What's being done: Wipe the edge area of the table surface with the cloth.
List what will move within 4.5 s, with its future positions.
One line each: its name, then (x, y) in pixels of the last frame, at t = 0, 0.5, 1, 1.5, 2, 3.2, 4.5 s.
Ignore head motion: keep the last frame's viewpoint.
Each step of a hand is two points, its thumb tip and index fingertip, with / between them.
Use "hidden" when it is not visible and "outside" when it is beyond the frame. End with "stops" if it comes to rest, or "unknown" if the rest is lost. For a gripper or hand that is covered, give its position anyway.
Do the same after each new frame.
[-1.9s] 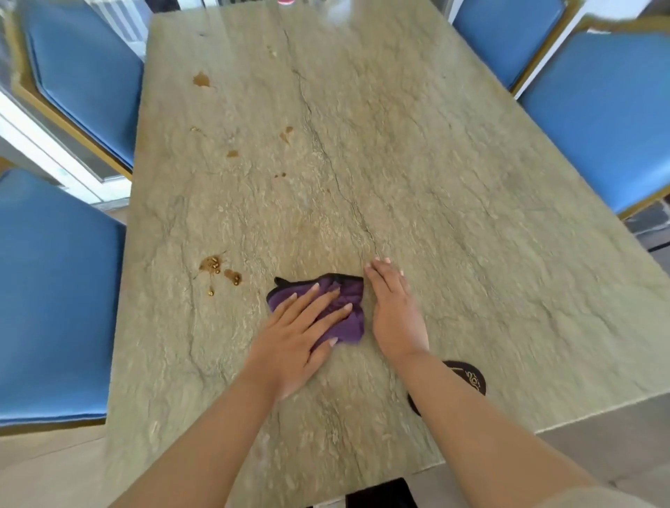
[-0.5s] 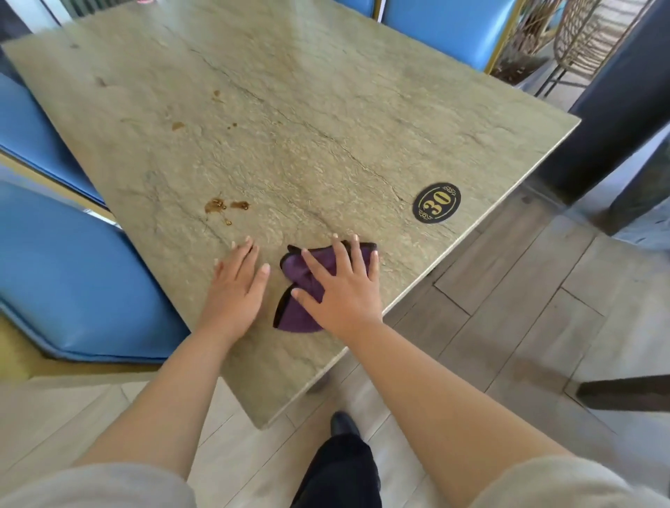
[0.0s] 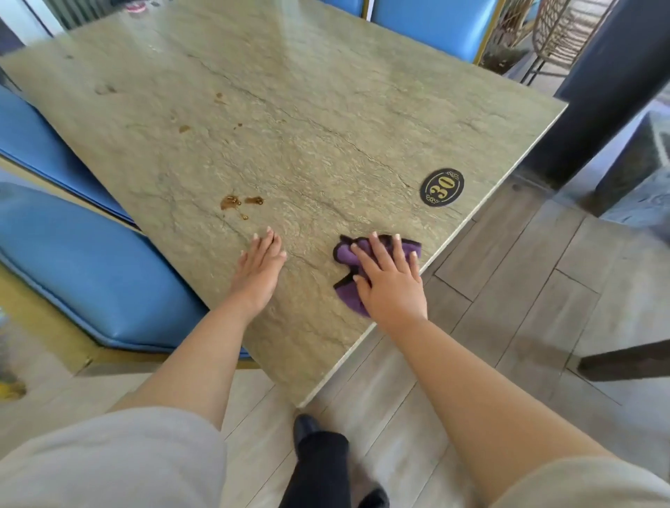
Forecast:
purple cloth with black trim: (375, 270) (347, 304) (295, 299) (302, 215) (290, 154) (276, 83) (207, 76)
left hand: (279, 252)/(278, 232) (279, 246)/(279, 234) (247, 244)/(261, 234) (232, 163)/(247, 149) (219, 151)/(237, 141) (203, 98)/(220, 83) (174, 78)/(185, 63)
right hand: (357, 274)/(356, 245) (335, 312)/(334, 278) (278, 296)/(300, 271) (288, 204)/(317, 191) (277, 153)/(294, 133) (267, 77)/(282, 66) (198, 74)/(203, 65)

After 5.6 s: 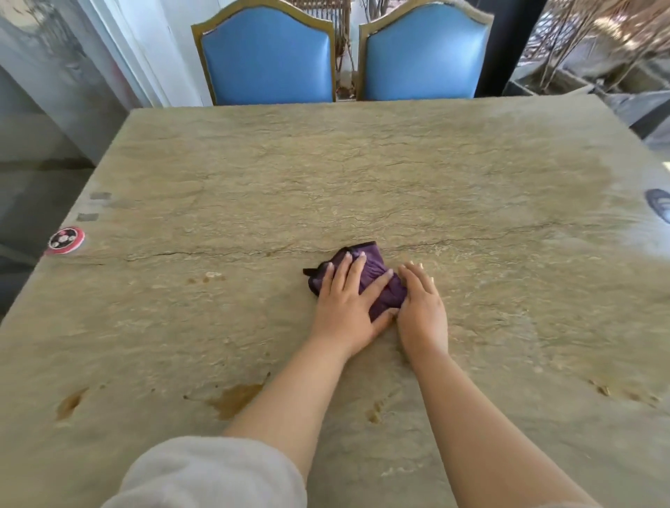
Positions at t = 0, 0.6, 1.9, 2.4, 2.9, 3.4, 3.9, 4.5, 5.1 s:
purple cloth with black trim: (358, 279) (304, 254) (162, 315) (120, 325) (120, 341) (39, 307) (32, 330) (19, 461) (20, 496)
left hand: (394, 308)/(388, 271) (326, 279)/(329, 258) (180, 334)/(188, 298) (148, 341)/(144, 304) (17, 412)/(13, 376) (12, 427)/(12, 385) outside outside outside
right hand: (410, 297)/(401, 265) (356, 283)/(355, 253) (221, 311)/(215, 272) (200, 313)/(213, 275) (88, 364)/(100, 320) (20, 328)/(4, 301) (26, 350)/outside (34, 475)/outside outside

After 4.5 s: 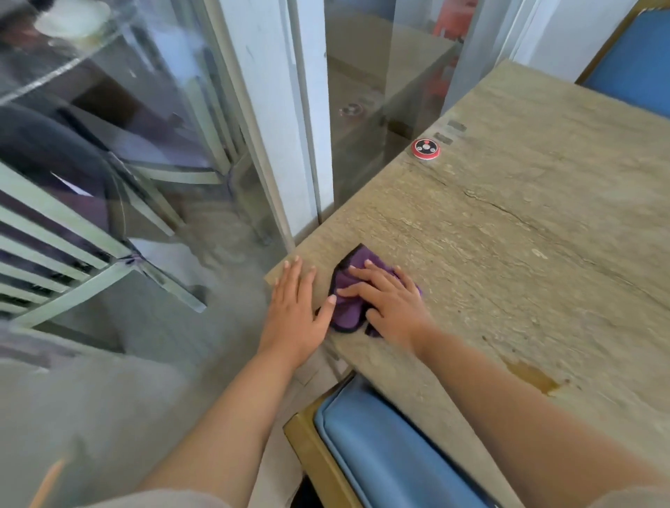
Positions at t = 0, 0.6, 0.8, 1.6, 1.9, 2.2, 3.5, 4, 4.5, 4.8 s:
purple cloth with black trim: (368, 291) (367, 315) (408, 289) (411, 365) (569, 368) (531, 399) (621, 441) (631, 389) (655, 453) outside
left hand: (332, 295)/(311, 262) (327, 275)/(319, 252) (366, 271)/(372, 247) (432, 283)/(425, 261) (490, 320)/(489, 296) (532, 326)/(542, 306) (606, 386)/(599, 346) (588, 370)/(594, 331) (585, 376)/(593, 360) outside
right hand: (370, 307)/(341, 284) (374, 336)/(339, 319) (391, 309)/(383, 273) (406, 394)/(391, 356) (535, 363)/(556, 331) (513, 416)/(505, 373) (588, 455)/(585, 409) (595, 392)/(609, 357) (626, 459)/(632, 417) outside

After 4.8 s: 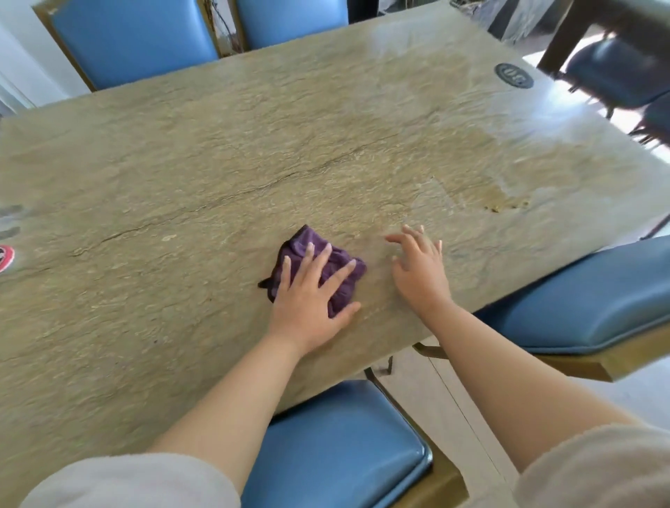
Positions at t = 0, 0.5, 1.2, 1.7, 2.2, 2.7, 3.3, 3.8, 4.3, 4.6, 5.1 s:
purple cloth with black trim: (316, 273) (362, 251) (407, 274) (407, 159) (402, 234) (434, 262) (459, 171) (442, 178) (465, 208) (456, 182) (538, 183)
left hand: (355, 300)/(350, 259) (387, 277)/(396, 260) (422, 310)/(440, 295) (431, 164)/(432, 151) (410, 257)/(430, 246) (449, 290)/(467, 281) (483, 177)/(488, 164) (463, 185)/(469, 169) (419, 196)/(421, 173) (427, 210)/(415, 178) (433, 213)/(434, 189)
right hand: (395, 255)/(388, 232) (427, 253)/(439, 228) (496, 245)/(507, 223) (487, 251)/(504, 237) (505, 255)/(511, 230) (510, 275)/(510, 244) (558, 221)/(582, 205) (554, 226)/(578, 204) (440, 217)/(447, 191) (435, 194)/(427, 172) (532, 201)/(518, 172)

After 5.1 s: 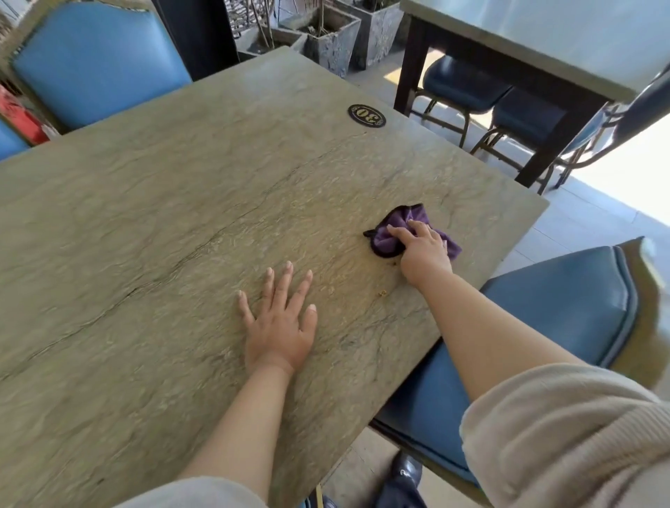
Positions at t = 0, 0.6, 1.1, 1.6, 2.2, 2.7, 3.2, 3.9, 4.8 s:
purple cloth with black trim: (410, 234) (402, 286) (389, 315) (356, 370) (353, 326) (338, 376) (288, 437) (288, 337) (317, 226)
left hand: (309, 304)/(307, 270) (291, 340)/(298, 311) (278, 380)/(279, 336) (279, 382)/(279, 337) (252, 411)/(237, 372) (245, 407)/(237, 371) (194, 421)/(196, 378) (206, 416)/(183, 375) (265, 330)/(235, 308)
right hand: (410, 254)/(390, 225) (391, 298)/(378, 271) (393, 335)/(365, 299) (364, 392)/(337, 365) (347, 358)/(315, 313) (297, 384)/(305, 361) (253, 487)/(234, 416) (248, 362)/(249, 312) (287, 246)/(283, 214)

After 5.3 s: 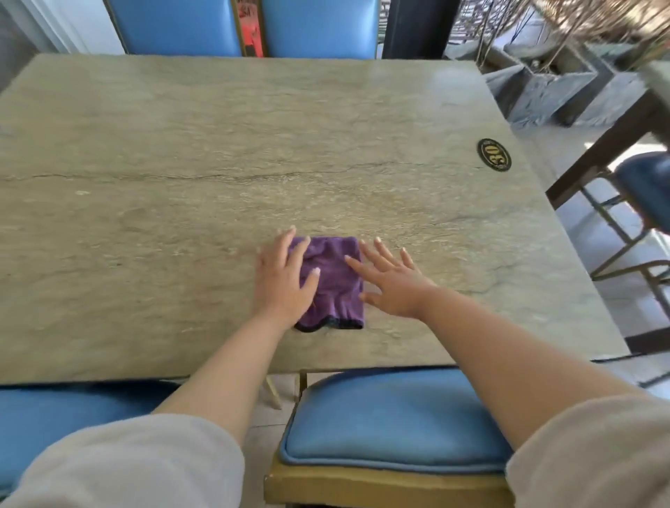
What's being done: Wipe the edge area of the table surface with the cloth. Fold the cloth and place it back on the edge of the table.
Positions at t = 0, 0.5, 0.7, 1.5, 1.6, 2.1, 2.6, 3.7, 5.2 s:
purple cloth with black trim: (329, 283) (359, 237) (403, 305) (467, 252) (463, 225) (518, 285) (554, 280) outside (550, 297)
left hand: (319, 268)/(308, 240) (393, 241)/(382, 211) (419, 336)/(433, 302) (474, 271)/(485, 250) (481, 238)/(485, 215) (519, 304)/(533, 287) (587, 283)/(577, 255) outside (521, 303)/(513, 283)
right hand: (358, 292)/(348, 252) (450, 240)/(444, 217) (450, 240)/(443, 219) (559, 254)/(541, 233) (561, 255)/(542, 229) (571, 254)/(557, 224) (605, 259)/(581, 238) outside (593, 295)/(578, 273)

